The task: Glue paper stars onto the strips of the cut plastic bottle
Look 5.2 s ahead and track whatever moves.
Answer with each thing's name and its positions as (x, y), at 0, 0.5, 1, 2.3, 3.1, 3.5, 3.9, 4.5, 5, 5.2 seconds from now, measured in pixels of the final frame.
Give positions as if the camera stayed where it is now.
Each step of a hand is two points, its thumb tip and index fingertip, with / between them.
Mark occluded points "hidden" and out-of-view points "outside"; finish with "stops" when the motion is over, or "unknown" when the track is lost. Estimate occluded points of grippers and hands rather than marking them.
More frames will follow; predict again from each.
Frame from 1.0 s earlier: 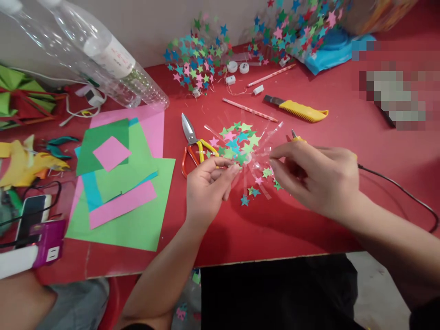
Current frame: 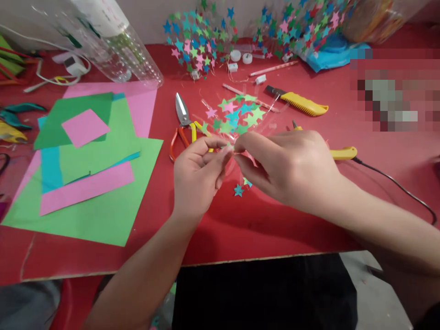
left hand: (231, 145)/(228, 149) (236, 152)/(232, 152) (237, 150)/(233, 151) (233, 149)/(233, 151) (233, 151)/(238, 152) (227, 148)/(229, 141) (217, 141)/(212, 147) (214, 145)/(221, 147) (216, 146)/(222, 141) (217, 147)/(223, 143)
right hand: (244, 154)/(244, 155) (241, 152)/(242, 151) (245, 150)/(246, 153) (243, 154)/(246, 153) (246, 149)/(247, 150) (250, 140)/(248, 138) (247, 148)/(245, 151) (265, 122)/(258, 122) (241, 153)/(231, 150) (241, 151)/(232, 147)

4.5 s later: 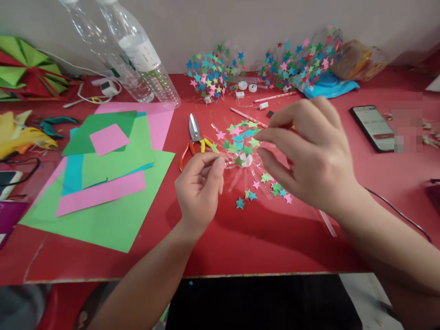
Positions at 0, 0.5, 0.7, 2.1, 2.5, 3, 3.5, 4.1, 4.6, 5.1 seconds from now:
cut clear plastic bottle with star-covered strips: (245, 159) (243, 160) (243, 160) (245, 162) (247, 162) (247, 162) (247, 162) (247, 163) (247, 150) (247, 151)
green paper star: (239, 161) (237, 160) (235, 160) (239, 164) (239, 166) (239, 166) (239, 166) (234, 162) (234, 144) (233, 143)
left hand: (223, 162)/(229, 164) (224, 163)/(230, 159) (225, 164)/(230, 161) (224, 160)/(221, 164) (206, 164)/(210, 183) (254, 200)/(268, 202) (252, 225)/(247, 217) (254, 203)/(249, 169) (256, 188)/(251, 157) (242, 204)/(241, 194)
right hand: (266, 147)/(260, 146) (245, 170)/(237, 166) (245, 168)/(238, 164) (290, 148)/(282, 142) (302, 157)/(294, 156) (301, 170)/(300, 174) (294, 173)/(292, 178) (296, 170)/(293, 173) (291, 173)/(291, 177) (282, 180)/(274, 179)

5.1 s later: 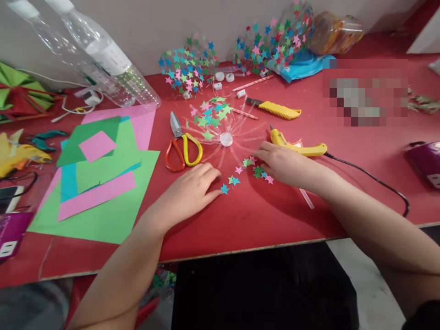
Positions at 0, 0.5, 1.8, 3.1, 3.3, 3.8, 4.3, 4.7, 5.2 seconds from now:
yellow hot glue gun: (290, 148) (290, 148) (290, 148) (275, 168) stops
blue paper star: (234, 181) (234, 181) (242, 174) (211, 150) stops
left hand: (224, 189)/(223, 180) (231, 186)/(232, 177) (241, 175)/(239, 181) (207, 156)/(208, 162) (211, 157)/(212, 164) stops
right hand: (262, 162)/(255, 163) (250, 180)/(247, 181) (247, 175)/(247, 180) (254, 186)/(261, 181) (252, 186)/(261, 184) (251, 185)/(262, 186) (251, 185)/(262, 184) stops

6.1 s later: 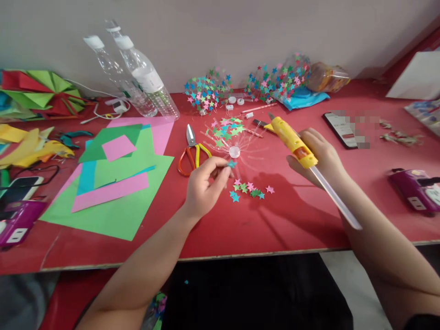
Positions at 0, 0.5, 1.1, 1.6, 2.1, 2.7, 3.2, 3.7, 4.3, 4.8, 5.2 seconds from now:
yellow hot glue gun: (292, 141) (281, 165) stops
blue paper star: (232, 164) (235, 167) (235, 170) (244, 148) (241, 157) (239, 157) (236, 158) (235, 152) (234, 149) (233, 149) (230, 148)
left hand: (229, 170)/(231, 172) (232, 171)/(233, 175) (230, 169)/(229, 177) (235, 159)/(234, 147) (236, 163)/(238, 147) (235, 166)/(237, 145) (232, 155)/(234, 150) (231, 145)/(233, 150) stops
right hand: (289, 159)/(290, 153) (287, 165)/(279, 158) (242, 170)/(239, 171) (246, 140)/(246, 143) (245, 149)/(247, 154) (241, 148)/(240, 149) (239, 149)/(241, 151) (241, 146)/(240, 149) (246, 136)/(244, 141) (243, 141)/(244, 148) (243, 143)/(245, 147)

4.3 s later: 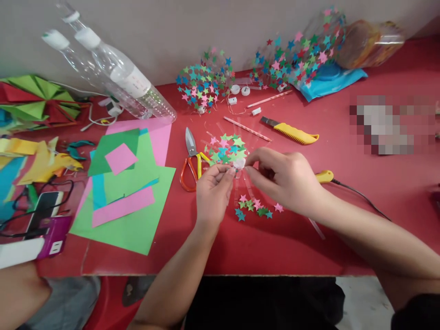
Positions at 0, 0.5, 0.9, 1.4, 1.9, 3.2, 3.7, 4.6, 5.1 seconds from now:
left hand: (235, 168)/(234, 173) (234, 173)/(233, 175) (231, 171)/(232, 174) (235, 176)/(238, 177) (236, 181)/(231, 171) (220, 180)/(221, 176) (221, 179)/(220, 176) (246, 228)/(249, 224) (265, 225)/(264, 224)
right hand: (250, 168)/(249, 169) (247, 173)/(249, 175) (247, 173)/(250, 174) (241, 176)/(244, 170) (245, 172)/(246, 170) (243, 174)/(245, 176) (257, 159)/(252, 154) (279, 203)/(287, 206) (288, 203)/(288, 206)

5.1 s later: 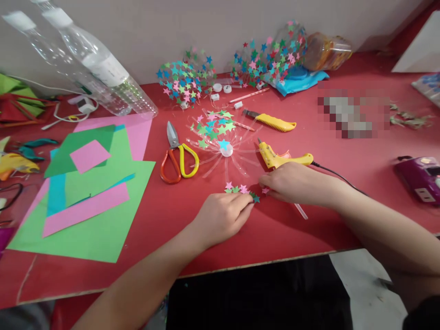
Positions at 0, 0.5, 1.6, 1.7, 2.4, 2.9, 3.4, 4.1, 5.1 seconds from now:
yellow hot glue gun: (278, 160) (278, 160) (278, 160) (278, 160) (278, 160) (278, 160) (278, 160) (277, 163) (291, 189)
blue paper star: (227, 203) (227, 203) (227, 203) (227, 203) (228, 198) (238, 194) (247, 187) (224, 170) (233, 176)
left hand: (251, 205)/(251, 206) (244, 203)/(247, 198) (226, 204)/(222, 209) (224, 204)/(219, 210) (224, 202)/(222, 206) (237, 198)/(237, 204) (247, 186)/(244, 199) (222, 177)/(220, 185) (232, 181)/(231, 190)
right hand: (273, 185)/(274, 188) (263, 195)/(265, 197) (252, 195)/(255, 198) (250, 197)/(254, 198) (239, 202)/(242, 204) (246, 196)/(245, 197) (256, 194)/(257, 193) (291, 166)/(287, 164) (276, 202)/(284, 201)

